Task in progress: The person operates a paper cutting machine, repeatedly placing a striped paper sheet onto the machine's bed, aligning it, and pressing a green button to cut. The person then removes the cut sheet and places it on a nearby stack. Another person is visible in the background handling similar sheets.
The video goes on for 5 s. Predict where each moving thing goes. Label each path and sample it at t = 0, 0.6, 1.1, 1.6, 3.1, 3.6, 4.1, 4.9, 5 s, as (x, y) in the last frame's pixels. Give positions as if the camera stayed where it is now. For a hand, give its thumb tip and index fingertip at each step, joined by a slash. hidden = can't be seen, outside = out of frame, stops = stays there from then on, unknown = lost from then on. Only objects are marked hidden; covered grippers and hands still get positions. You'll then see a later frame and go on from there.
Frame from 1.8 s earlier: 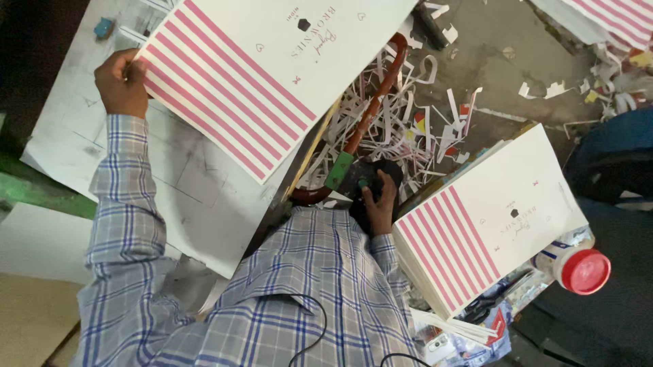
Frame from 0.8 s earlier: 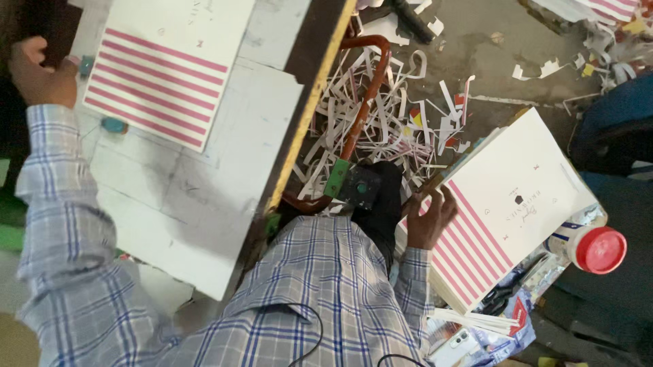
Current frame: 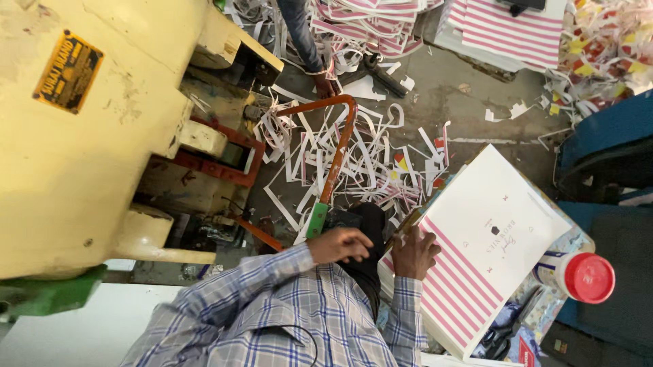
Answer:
pink-striped printed sheet: (477, 245) (477, 245) (477, 245) (477, 245) (201, 123) (155, 128) stops
left hand: (360, 250)/(366, 247) (375, 247)/(378, 247) (396, 231)/(401, 229) (388, 269)/(386, 272) (115, 167)/(109, 168) unknown
right hand: (403, 240)/(411, 233) (402, 240)/(411, 233) (403, 244)/(409, 236) (406, 242)/(413, 236) (346, 235)/(358, 217) (396, 235)/(414, 230) (411, 236)/(421, 224) (414, 237)/(423, 225) (416, 236)/(426, 225)

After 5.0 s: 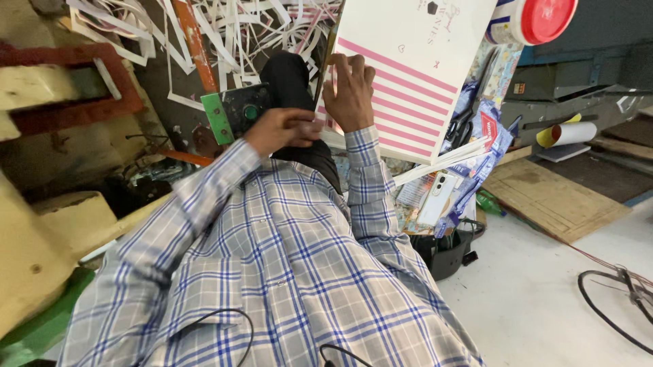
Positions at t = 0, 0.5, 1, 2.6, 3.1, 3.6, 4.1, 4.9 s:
pink-striped printed sheet: (410, 53) (356, 25) outside hidden hidden hidden hidden outside
pink-striped printed sheet: hidden (399, 67) (399, 67) (399, 67) (399, 67) (399, 67) (399, 67) (397, 50)
left hand: (305, 126)/(311, 119) (221, 36)/(227, 18) outside unknown
right hand: (327, 83)/(331, 61) (280, 186)/(273, 178) (232, 165)/(225, 143) (315, 99)/(325, 74) (323, 102)/(322, 82) (320, 104)/(329, 86) (324, 104)/(323, 84) (374, 99)/(379, 85)

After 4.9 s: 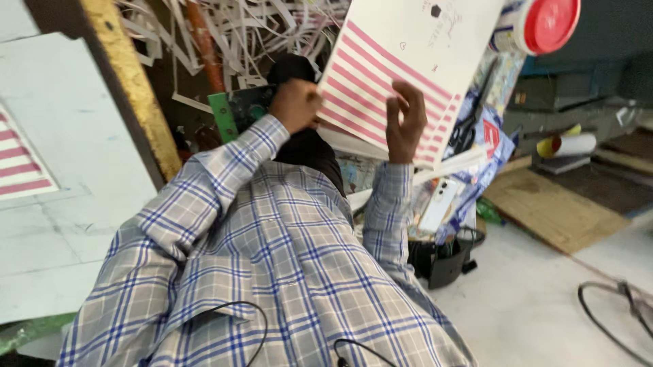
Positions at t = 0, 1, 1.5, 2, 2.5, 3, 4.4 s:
pink-striped printed sheet: (413, 56) outside outside stops
left hand: (323, 97)/(321, 101) outside outside outside (267, 148)/(275, 131) (261, 126)/(249, 89) (294, 86)/(273, 80)
right hand: (391, 100)/(397, 87) (251, 121)/(248, 99) (262, 109)/(261, 94) (264, 122)/(265, 88) (258, 124)/(267, 94) (300, 105)/(301, 90) (326, 98)/(332, 89)

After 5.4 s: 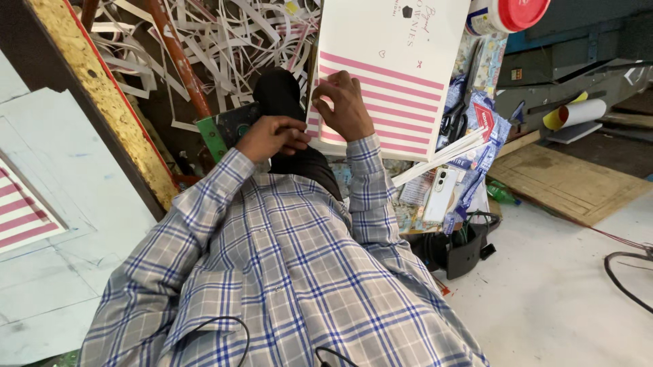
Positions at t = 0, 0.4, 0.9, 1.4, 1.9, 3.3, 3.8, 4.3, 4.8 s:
pink-striped printed sheet: (390, 59) (387, 55) outside outside outside outside outside outside hidden
pink-striped printed sheet: hidden hidden (378, 48) (378, 48) (378, 48) (378, 48) (378, 48) (378, 72) (250, 47)
left hand: (296, 130)/(307, 127) (325, 121)/(327, 122) outside outside outside (258, 125)/(265, 122) (270, 88)/(274, 81) (314, 131)/(318, 137) (113, 99)/(112, 78)
right hand: (316, 102)/(317, 97) (334, 99)/(332, 83) (262, 126)/(261, 113) (223, 141)/(221, 106) (272, 94)/(281, 70) (294, 106)/(288, 79) (303, 108)/(300, 93) (313, 103)/(319, 78) (331, 116)/(329, 106)

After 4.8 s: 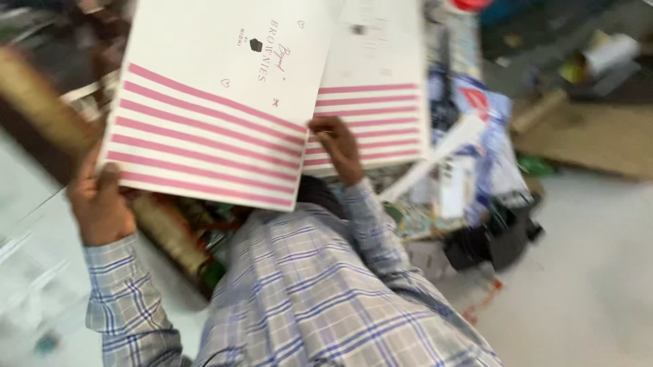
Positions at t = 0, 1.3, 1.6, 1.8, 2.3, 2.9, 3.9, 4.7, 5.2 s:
pink-striped printed sheet: (369, 71) (369, 71) (369, 71) (369, 71) (369, 71) (369, 71) outside outside outside
right hand: (316, 132)/(313, 122) (275, 129)/(282, 109) (291, 122)/(297, 112) (300, 122)/(297, 107) (300, 122)/(304, 106) (304, 119)/(303, 104) (226, 171)/(217, 148) (247, 133)/(247, 110) (276, 117)/(279, 105)

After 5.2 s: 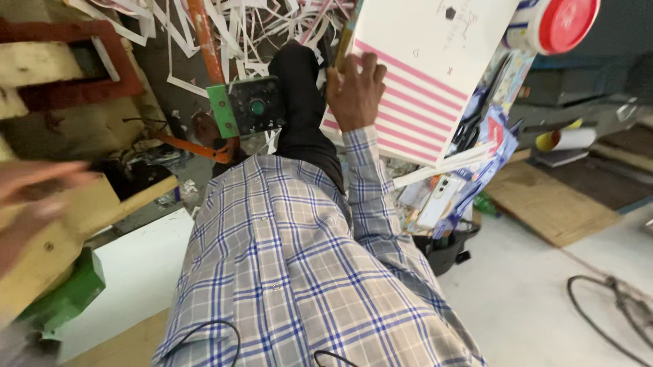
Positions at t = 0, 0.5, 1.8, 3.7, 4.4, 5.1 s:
pink-striped printed sheet: (423, 59) (423, 59) (345, 36) hidden hidden hidden
right hand: (337, 72)/(348, 60) (341, 79)/(350, 63) (362, 99)/(363, 79) (324, 73)/(336, 65) (331, 75)/(340, 66) (335, 70)/(349, 47)

